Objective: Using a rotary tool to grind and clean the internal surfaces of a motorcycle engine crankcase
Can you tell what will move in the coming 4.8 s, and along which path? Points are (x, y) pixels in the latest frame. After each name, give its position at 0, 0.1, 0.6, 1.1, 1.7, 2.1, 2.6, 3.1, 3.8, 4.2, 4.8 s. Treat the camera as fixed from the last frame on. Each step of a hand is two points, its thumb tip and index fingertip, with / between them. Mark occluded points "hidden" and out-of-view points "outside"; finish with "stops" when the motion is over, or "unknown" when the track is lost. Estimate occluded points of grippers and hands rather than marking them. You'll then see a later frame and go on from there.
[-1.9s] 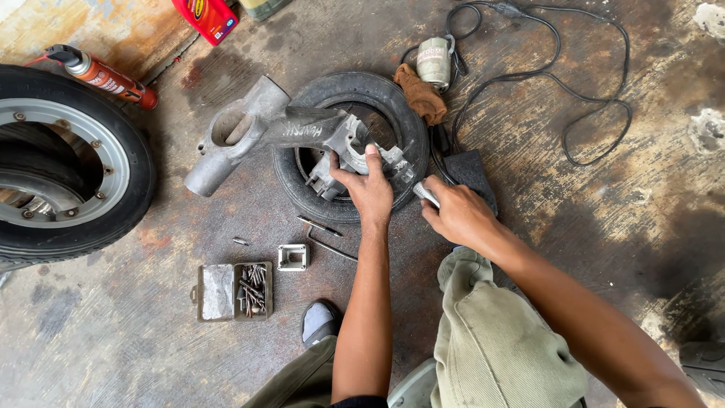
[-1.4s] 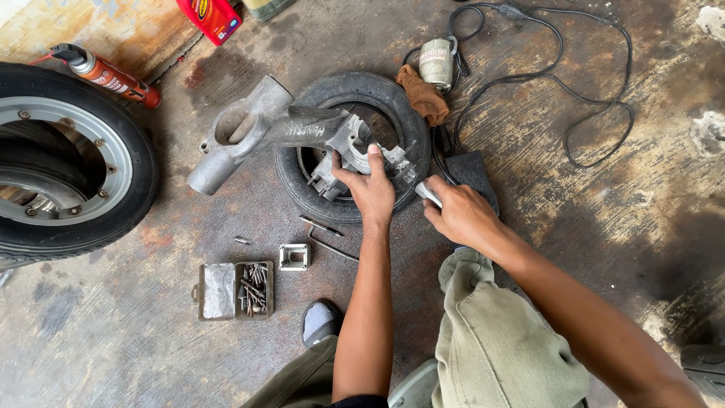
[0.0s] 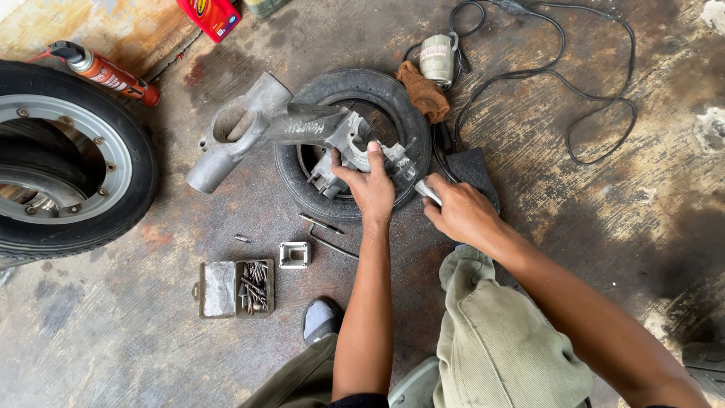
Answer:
gray aluminum engine crankcase: (335, 131) (335, 131) (335, 131) (336, 130) (335, 130) (334, 130) (334, 131) (347, 134) (333, 141) (326, 143) (326, 143)
silver rotary tool handpiece: (428, 193) (429, 191) (429, 192) (429, 192) (428, 192) (441, 196) (456, 163) (432, 157) (416, 167) stops
left hand: (375, 141)/(334, 148) (375, 140)/(335, 147) (375, 141)/(335, 148) (376, 142)/(335, 149) (375, 141)/(335, 148) (373, 138)/(333, 146) (366, 138)/(332, 146) (356, 149)/(331, 149) (329, 170)/(319, 159) (319, 174)/(313, 161) (326, 173)/(319, 166)
right hand: (430, 203)/(429, 192) (432, 200)/(431, 190) (432, 202)/(431, 191) (431, 202)/(431, 192) (431, 202)/(430, 192) (441, 205)/(440, 192) (453, 174)/(453, 156) (425, 169)/(429, 147) (409, 183)/(415, 158) stops

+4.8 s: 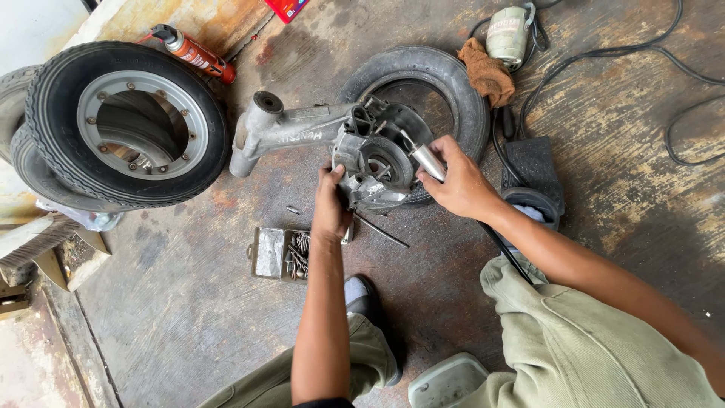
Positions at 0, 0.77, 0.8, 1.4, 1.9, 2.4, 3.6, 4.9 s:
gray aluminum engine crankcase: (344, 136) (345, 134) (344, 138) (366, 108) (383, 107) (390, 111) (397, 121) (401, 112)
silver rotary tool handpiece: (429, 163) (426, 160) (425, 162) (454, 98) (469, 91) (473, 93) (439, 223) (458, 195)
left hand: (339, 166)/(339, 158) (349, 124)/(338, 147) (348, 125)/(337, 148) (331, 98)/(356, 116) (359, 95)/(379, 114) (353, 87)/(360, 105) (405, 135)/(386, 135) (401, 143)/(370, 122)
right hand: (423, 179)/(430, 156) (418, 182)/(425, 156) (418, 181)/(424, 155) (429, 123)/(455, 82) (443, 112)/(472, 77) (450, 107)/(475, 77) (430, 232)/(437, 207) (455, 206)/(462, 190)

